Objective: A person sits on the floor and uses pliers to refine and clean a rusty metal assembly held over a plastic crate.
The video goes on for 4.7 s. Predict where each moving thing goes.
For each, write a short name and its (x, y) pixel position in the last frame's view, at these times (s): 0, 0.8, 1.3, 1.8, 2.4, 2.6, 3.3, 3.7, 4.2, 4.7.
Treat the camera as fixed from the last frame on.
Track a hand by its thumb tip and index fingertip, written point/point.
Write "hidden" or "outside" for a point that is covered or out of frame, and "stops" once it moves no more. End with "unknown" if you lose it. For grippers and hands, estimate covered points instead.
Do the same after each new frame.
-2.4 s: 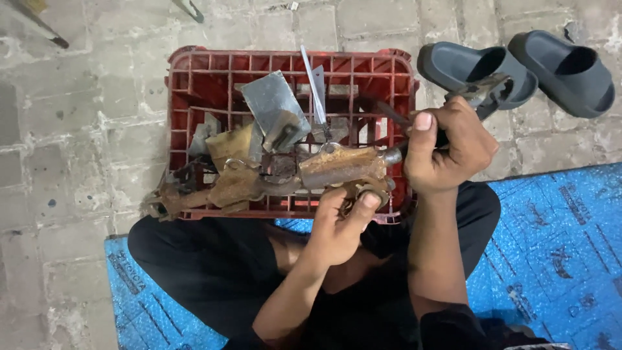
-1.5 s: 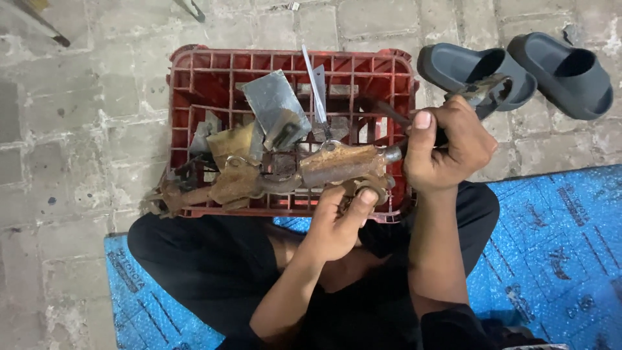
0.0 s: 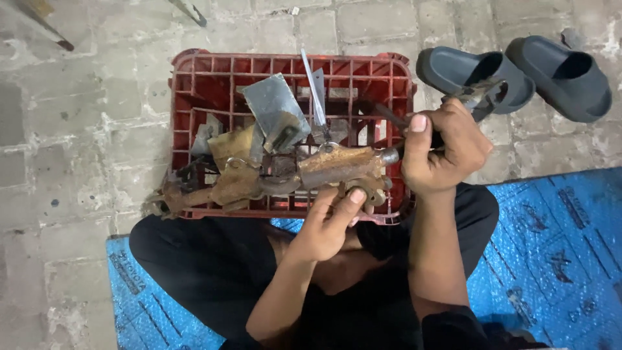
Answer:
small folded brown sandpaper: (360, 190) (361, 189) (361, 189) (363, 190) (369, 188) (372, 197) (377, 181) (365, 183) (360, 183) (370, 181)
left hand: (364, 186)/(361, 222) (363, 186)/(364, 219) (359, 187)/(369, 219) (364, 186)/(372, 219) (373, 186)/(369, 220) (381, 191)/(370, 219) (379, 183)/(379, 185) (367, 176)/(368, 213) (365, 177)/(370, 209) (371, 185)/(374, 169)
right hand: (421, 117)/(410, 125) (422, 113)/(412, 123) (422, 110)/(411, 122) (423, 113)/(411, 123) (423, 115)/(411, 125) (423, 115)/(411, 126) (428, 108)/(415, 119) stops

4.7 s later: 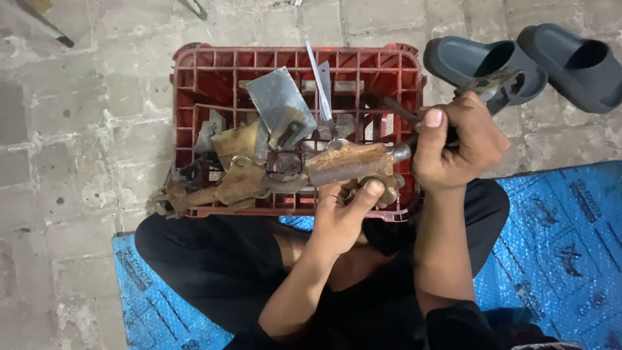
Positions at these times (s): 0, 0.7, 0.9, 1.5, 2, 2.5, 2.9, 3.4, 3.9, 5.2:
small folded brown sandpaper: (376, 184) (380, 188) (383, 193) (393, 195) (376, 198) (389, 194) (391, 193) (382, 190) (371, 191) (367, 180)
left hand: (377, 187)/(380, 171) (378, 190)/(386, 182) (381, 197)/(386, 184) (391, 195)/(395, 189) (377, 201)/(386, 195) (385, 198)/(388, 194) (389, 197)/(388, 208) (383, 194)/(390, 201) (379, 187)/(373, 222) (376, 181)/(358, 180)
right hand: (437, 107)/(425, 120) (441, 109)/(429, 127) (440, 111)/(428, 127) (445, 111)/(432, 128) (438, 117)/(429, 133) (435, 116)/(427, 133) (433, 115)/(424, 130) (432, 115)/(425, 128) (424, 139)/(414, 132) (428, 137)/(416, 131)

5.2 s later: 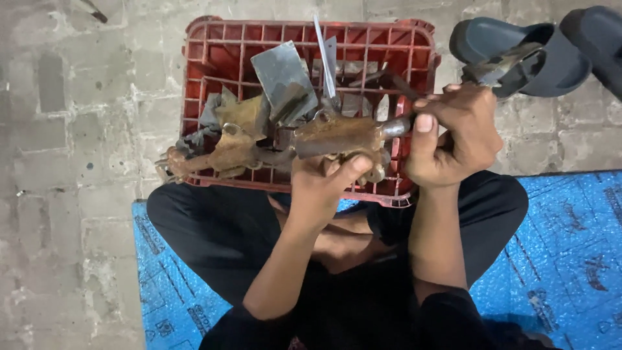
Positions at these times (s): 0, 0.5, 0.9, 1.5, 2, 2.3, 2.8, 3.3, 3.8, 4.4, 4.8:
long rusty metal assembly: (330, 138) (334, 137) (334, 140) (337, 144) stops
small folded brown sandpaper: (363, 158) (375, 158) (385, 166) (369, 173) (367, 171) (372, 172) (368, 172) (375, 172) (388, 173) (369, 171) (371, 175)
left hand: (369, 158)/(355, 159) (372, 164)/(371, 146) (382, 172)/(379, 159) (370, 179)/(365, 154) (368, 177)/(363, 159) (371, 175)/(365, 156) (367, 177)/(362, 160) (374, 177)/(367, 153) (386, 182)/(378, 154) (370, 176)/(360, 163) (370, 180)/(363, 161)
right hand: (423, 111)/(415, 106) (424, 113)/(421, 108) (427, 115)/(424, 111) (427, 118)/(425, 114) stops

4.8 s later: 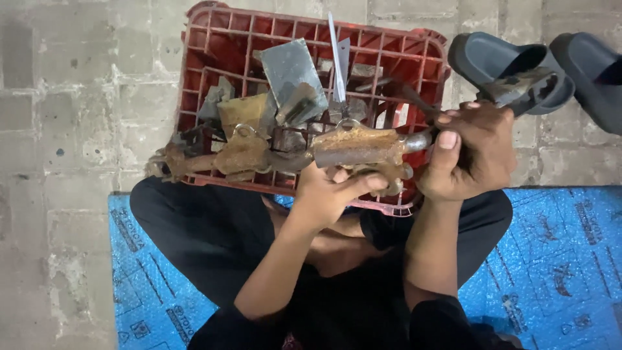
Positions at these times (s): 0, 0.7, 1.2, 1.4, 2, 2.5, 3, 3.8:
small folded brown sandpaper: (379, 178) (402, 173) (394, 171) (379, 173) (393, 168) (383, 174) (377, 174) (374, 174)
left hand: (378, 183)/(370, 163) (397, 182)/(392, 151) (394, 177)/(389, 147) (380, 179)/(374, 157) (390, 174)/(384, 147) (381, 180)/(372, 149) (380, 180)/(370, 159) (376, 184)/(369, 157)

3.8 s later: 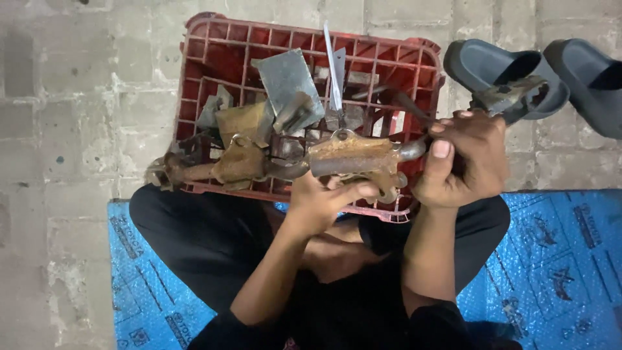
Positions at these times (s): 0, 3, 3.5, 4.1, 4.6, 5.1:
long rusty metal assembly: (344, 157) (340, 156) (343, 150) (335, 143) (340, 147) (344, 146)
small folded brown sandpaper: (369, 185) (374, 180) (379, 178) (376, 175) (373, 173) (385, 169)
right hand: (439, 139)/(435, 136) (377, 171)/(394, 168) (382, 165)/(397, 163) (379, 158)/(388, 151) (382, 164)/(396, 155) (385, 166)/(419, 177)

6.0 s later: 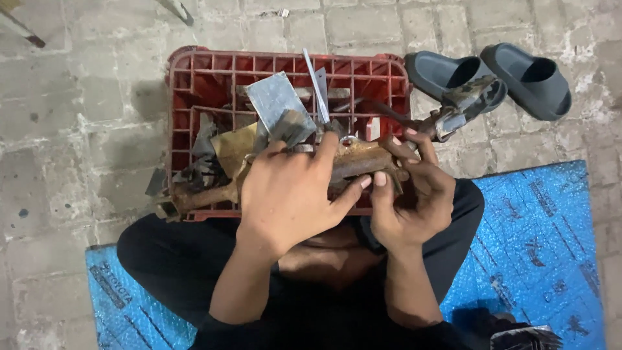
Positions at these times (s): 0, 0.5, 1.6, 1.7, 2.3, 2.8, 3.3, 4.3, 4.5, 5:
right hand: (380, 176)/(411, 170) (377, 185)/(398, 175) (386, 175)/(397, 169) (372, 178)/(398, 170) (385, 176)/(396, 168) (399, 176)/(400, 167) (397, 174)/(399, 168) (387, 176)/(399, 169) (385, 178)/(396, 168) (398, 174)/(401, 168)

